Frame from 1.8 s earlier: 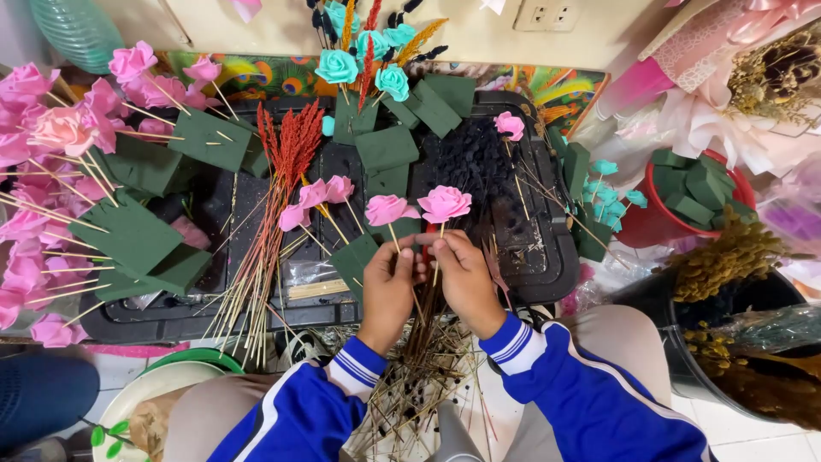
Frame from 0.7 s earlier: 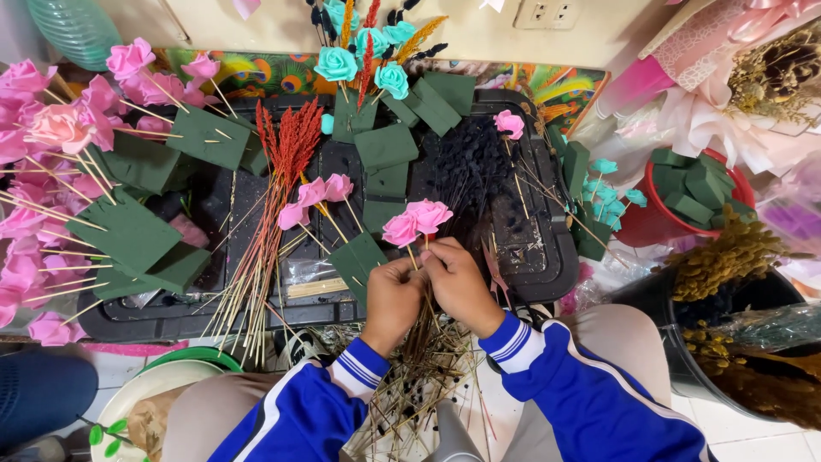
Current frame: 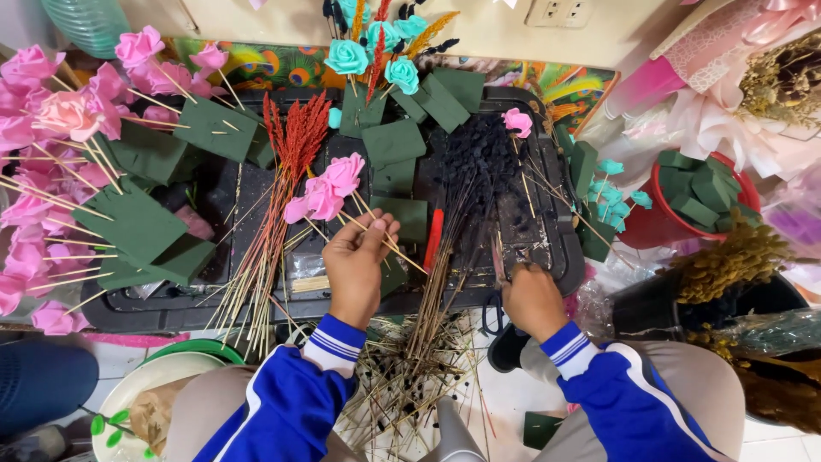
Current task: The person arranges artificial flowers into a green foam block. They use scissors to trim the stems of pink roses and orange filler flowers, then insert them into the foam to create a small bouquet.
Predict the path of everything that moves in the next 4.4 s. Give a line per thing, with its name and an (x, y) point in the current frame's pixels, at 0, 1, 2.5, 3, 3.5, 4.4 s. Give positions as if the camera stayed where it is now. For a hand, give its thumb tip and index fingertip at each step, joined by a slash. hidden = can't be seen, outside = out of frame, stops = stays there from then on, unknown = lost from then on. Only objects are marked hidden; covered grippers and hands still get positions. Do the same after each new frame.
pink foam rose on a stick: (323, 200) (307, 202) (324, 230) (351, 204) (361, 198) (412, 319)
pink foam rose on a stick: (344, 176) (320, 169) (326, 192) (382, 196) (381, 193) (379, 186)
dark-handled scissors: (500, 282) (479, 314) (437, 313) (457, 291) (476, 258) (455, 280)
left hand: (380, 223)/(380, 211) (369, 211)/(366, 205) (370, 221)/(377, 219) (409, 228)/(410, 231) (416, 238)/(426, 223) (421, 253)/(426, 239)
right hand: (505, 284)/(517, 281) (474, 321)/(459, 326) (414, 314)/(417, 320) (432, 292)/(431, 300) (454, 271)/(457, 263) (437, 292)/(432, 286)

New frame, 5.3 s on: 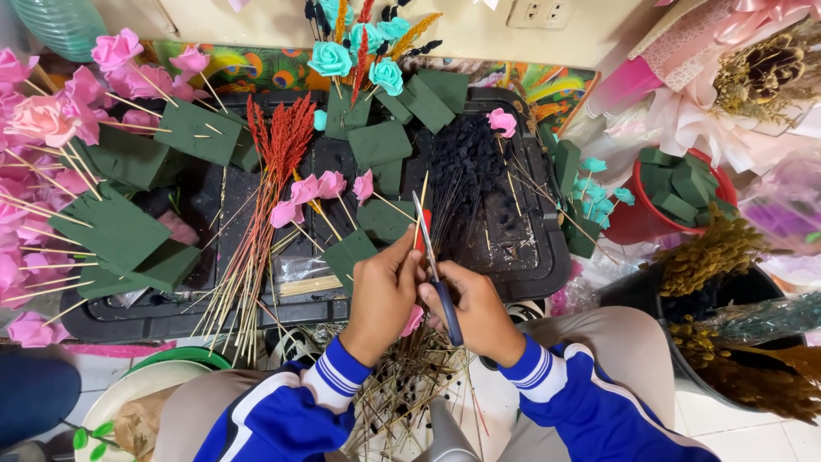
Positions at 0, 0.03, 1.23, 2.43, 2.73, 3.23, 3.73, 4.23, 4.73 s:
pink foam rose on a stick: (410, 320) (411, 320) (419, 324) (412, 323) (410, 326) (415, 325) (404, 317) (396, 293) (418, 281)
dark-handled scissors: (436, 280) (437, 279) (442, 279) (439, 275) (440, 272) (438, 275) (453, 253) (495, 254) (488, 261)
left hand: (415, 255)/(414, 227) (413, 256)/(412, 226) (420, 262)/(424, 231) (416, 256)/(421, 226) (418, 261)/(424, 232) (417, 264)/(423, 232) (407, 253)/(410, 226) (389, 244)/(395, 238) (412, 257)/(416, 257)
right hand: (421, 288)/(418, 284) (421, 288)/(417, 284) (427, 289)/(426, 279) (427, 282)/(435, 269) (424, 282)/(419, 279) (422, 288)/(424, 283) (437, 266)/(443, 259) (489, 273)/(509, 263) (430, 271)/(418, 265)

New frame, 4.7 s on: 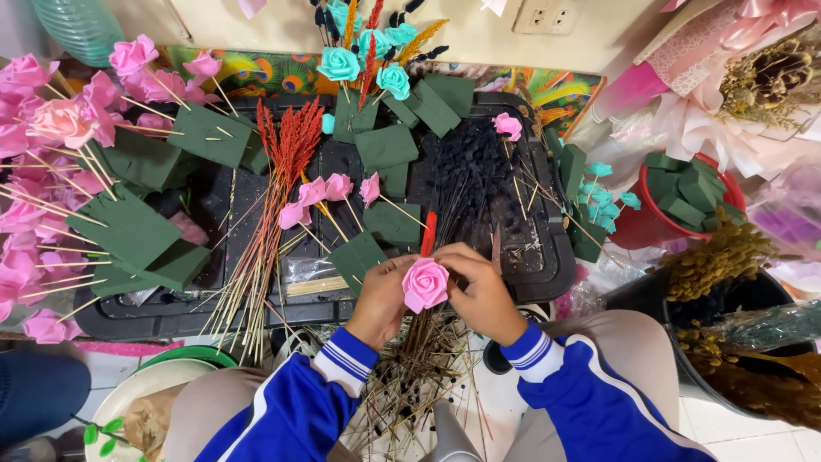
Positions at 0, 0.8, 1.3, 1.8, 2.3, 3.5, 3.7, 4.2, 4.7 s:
pink foam rose on a stick: (425, 284) (396, 236) (387, 234) (406, 223) (469, 219) (465, 230) (478, 228) (455, 237) (452, 242)
green foam block with pink roses and an orange sprig: (355, 259) (365, 266) (344, 254) (353, 250) (406, 257) (439, 267) (440, 269) (448, 282) (444, 283)
left hand: (418, 260)/(422, 260) (375, 269)/(337, 258) (375, 266)/(322, 248) (393, 268)/(341, 237) (409, 262)/(402, 232) (406, 261)/(415, 243) (412, 267)/(419, 248) (425, 272)/(430, 251) (418, 271)/(424, 253)
right hand: (436, 274)/(425, 268) (398, 262)/(399, 263) (388, 263)/(387, 265) (409, 262)/(401, 261) (449, 249)/(443, 243) (451, 261)/(445, 259) (457, 246)/(453, 227) (455, 246)/(447, 227) (452, 252)/(446, 232)

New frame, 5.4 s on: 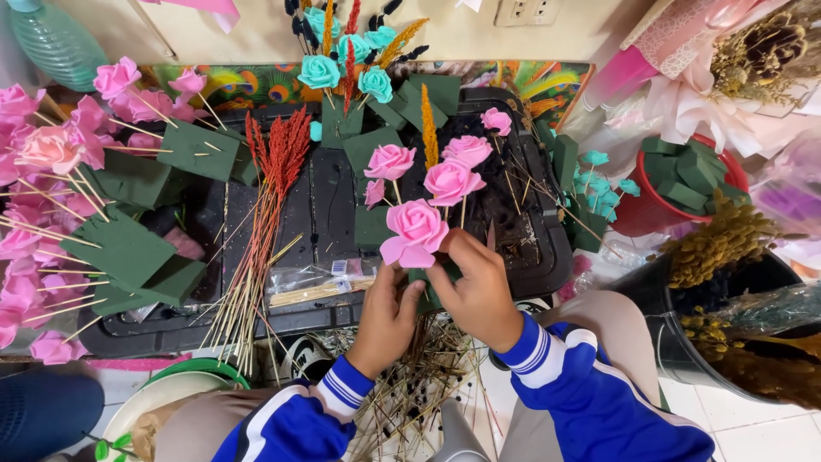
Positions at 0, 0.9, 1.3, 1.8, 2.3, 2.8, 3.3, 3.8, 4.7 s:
pink foam rose on a stick: (414, 234) (406, 275) (403, 246) (196, 193) (267, 192) (289, 189) (335, 197) (343, 213) (343, 230)
pink foam rose on a stick: (375, 194) (375, 194) (375, 194) (375, 194) (376, 192) (472, 129) (450, 176) (437, 175) (440, 203)
green foam block with pink roses and an orange sprig: (427, 284) (430, 281) (432, 279) (316, 214) (339, 226) (354, 230) (384, 247) (387, 244) (398, 244)
left hand: (419, 279)/(417, 248) (403, 286)/(400, 252) (411, 283)/(407, 257) (293, 228)/(269, 213) (322, 229)/(303, 205) (335, 230)/(322, 207) (365, 240)/(354, 218) (366, 245)/(353, 222) (369, 260)/(358, 234)
right hand: (424, 252)/(413, 245) (414, 270)/(412, 272) (417, 267)/(419, 260) (468, 233)/(467, 226) (408, 225)/(412, 220) (440, 183)/(446, 177) (425, 215)/(423, 202) stops

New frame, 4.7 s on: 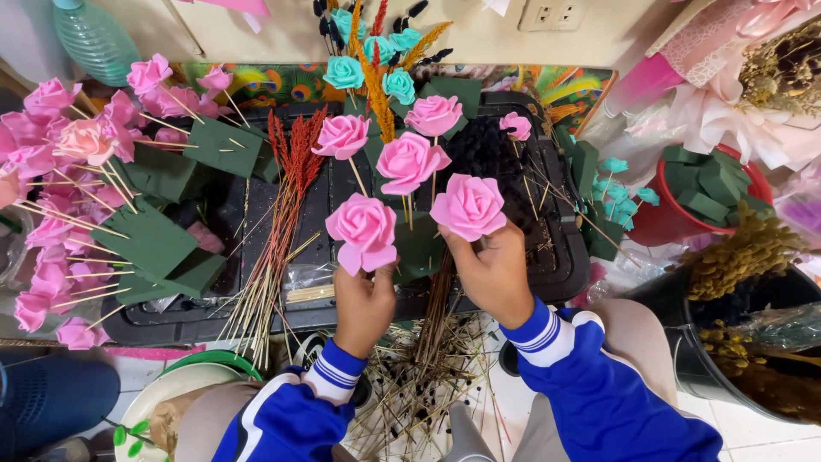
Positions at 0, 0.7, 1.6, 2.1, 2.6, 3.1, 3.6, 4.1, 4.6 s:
pink foam rose on a stick: (362, 231) (351, 269) (287, 226) (322, 229) (390, 249) (404, 273) (403, 274) (354, 218) (309, 182)
pink foam rose on a stick: (468, 208) (462, 244) (394, 189) (427, 223) (500, 289) (515, 313) (515, 313) (453, 217) (377, 183)
dark-handled scissors: (489, 288) (489, 288) (489, 288) (489, 288) (489, 288) (489, 288) (489, 288) (489, 288) (498, 271)
green foam block with pink roses and an orange sprig: (416, 246) (404, 255) (367, 232) (387, 245) (444, 284) (456, 294) (456, 293) (410, 260) (355, 265)
left hand: (387, 261)/(376, 235) (370, 261)/(359, 236) (340, 249)/(327, 228) (379, 257)/(357, 220) (416, 285)/(419, 258) (423, 286)/(429, 254) (420, 286)/(423, 258) (396, 264)/(390, 234) (338, 247)/(331, 241)
right hand: (445, 223)/(443, 211) (441, 243)/(441, 230) (456, 217)/(463, 184) (467, 214)/(460, 202) (464, 245)/(454, 237) (468, 241)/(458, 232) (474, 233)/(463, 226) (487, 209)/(477, 203) (503, 285)/(517, 281)

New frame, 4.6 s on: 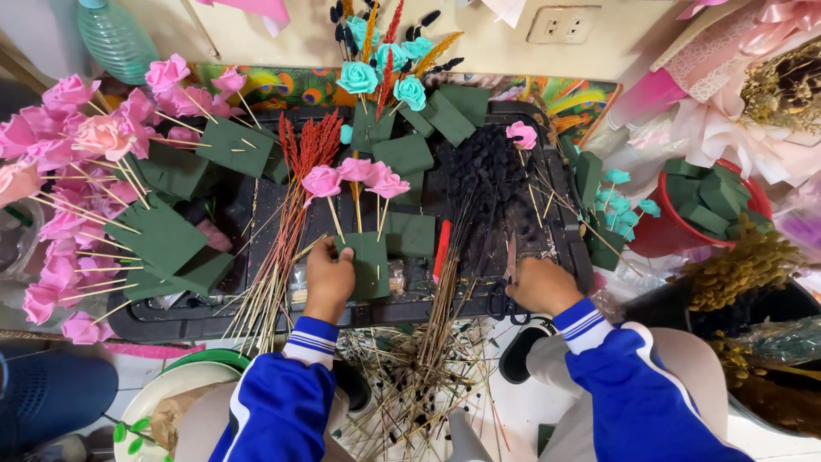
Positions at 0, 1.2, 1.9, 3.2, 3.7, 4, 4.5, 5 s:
pink foam rose on a stick: (322, 182) (304, 212) stops
pink foam rose on a stick: (389, 185) (358, 200) stops
dark-handled scissors: (511, 272) (515, 268) (513, 267) (508, 245) (521, 233) (532, 225) (546, 218) (544, 219)
bunch of red-orange dried stalks: (293, 216) (301, 193) (301, 192) (302, 192) (299, 192) (295, 189) (302, 190) (302, 200)
left hand: (345, 249)/(337, 242) (293, 236)/(286, 236) (299, 235)/(272, 223) (292, 214)/(292, 216) (262, 206)/(259, 204) (276, 228)/(261, 225) (261, 198)/(255, 201) (284, 226)/(280, 219)
right hand: (507, 290)/(521, 287) (504, 289)/(527, 275) (504, 294)/(526, 274) (527, 280)/(546, 259) (527, 268)/(543, 250) (526, 262)/(540, 244) stops

